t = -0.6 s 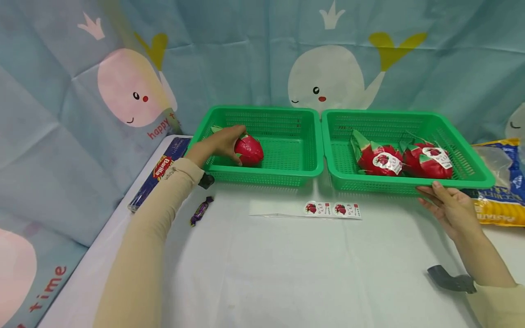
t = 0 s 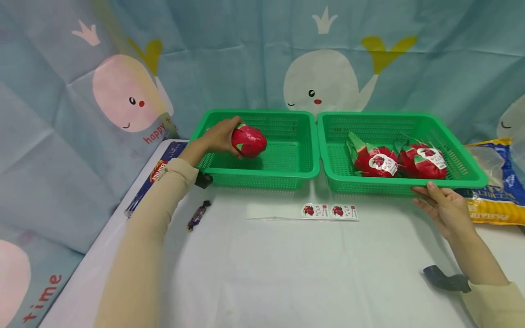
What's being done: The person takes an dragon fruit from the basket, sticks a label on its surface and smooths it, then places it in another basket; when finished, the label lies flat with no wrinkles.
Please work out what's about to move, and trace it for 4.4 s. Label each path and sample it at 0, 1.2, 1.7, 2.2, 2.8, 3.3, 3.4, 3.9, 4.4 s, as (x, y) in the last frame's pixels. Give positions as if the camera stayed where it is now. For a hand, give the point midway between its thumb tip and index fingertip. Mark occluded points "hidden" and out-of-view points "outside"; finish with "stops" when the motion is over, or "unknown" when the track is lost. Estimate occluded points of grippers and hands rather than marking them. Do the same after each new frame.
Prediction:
red dragon fruit with green tips: (248, 140) (310, 256) stops
white dragon fruit sticker label: (315, 210) (315, 210) (315, 210) (315, 213) (318, 210) (318, 208) (323, 207) (327, 210) (320, 209)
left hand: (238, 142) (302, 258) (294, 230) (293, 202) (290, 201) (287, 201) (283, 203) (286, 199) (307, 205)
right hand: (426, 187) (345, 207) (320, 211) (321, 214) (314, 206) (316, 207) (320, 205) (320, 205) (330, 193)

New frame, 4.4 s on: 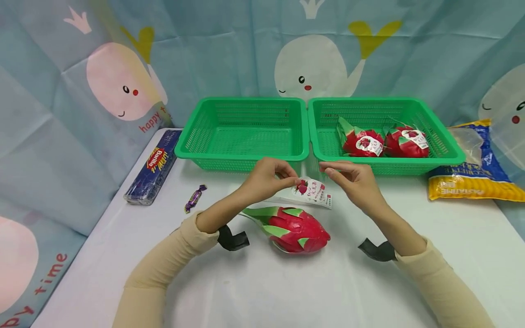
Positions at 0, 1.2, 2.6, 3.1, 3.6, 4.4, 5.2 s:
red dragon fruit with green tips: (296, 231) (301, 231) (295, 238) (293, 239) (294, 238) (289, 242) (288, 243)
white dragon fruit sticker label: (308, 189) (314, 224) (304, 235) (304, 237) (306, 236) (302, 244) (300, 246)
left hand: (295, 184) (302, 220) (296, 241) (294, 242) (293, 239) (221, 160) (218, 160)
right hand: (317, 173) (314, 219) (317, 235) (316, 238) unknown

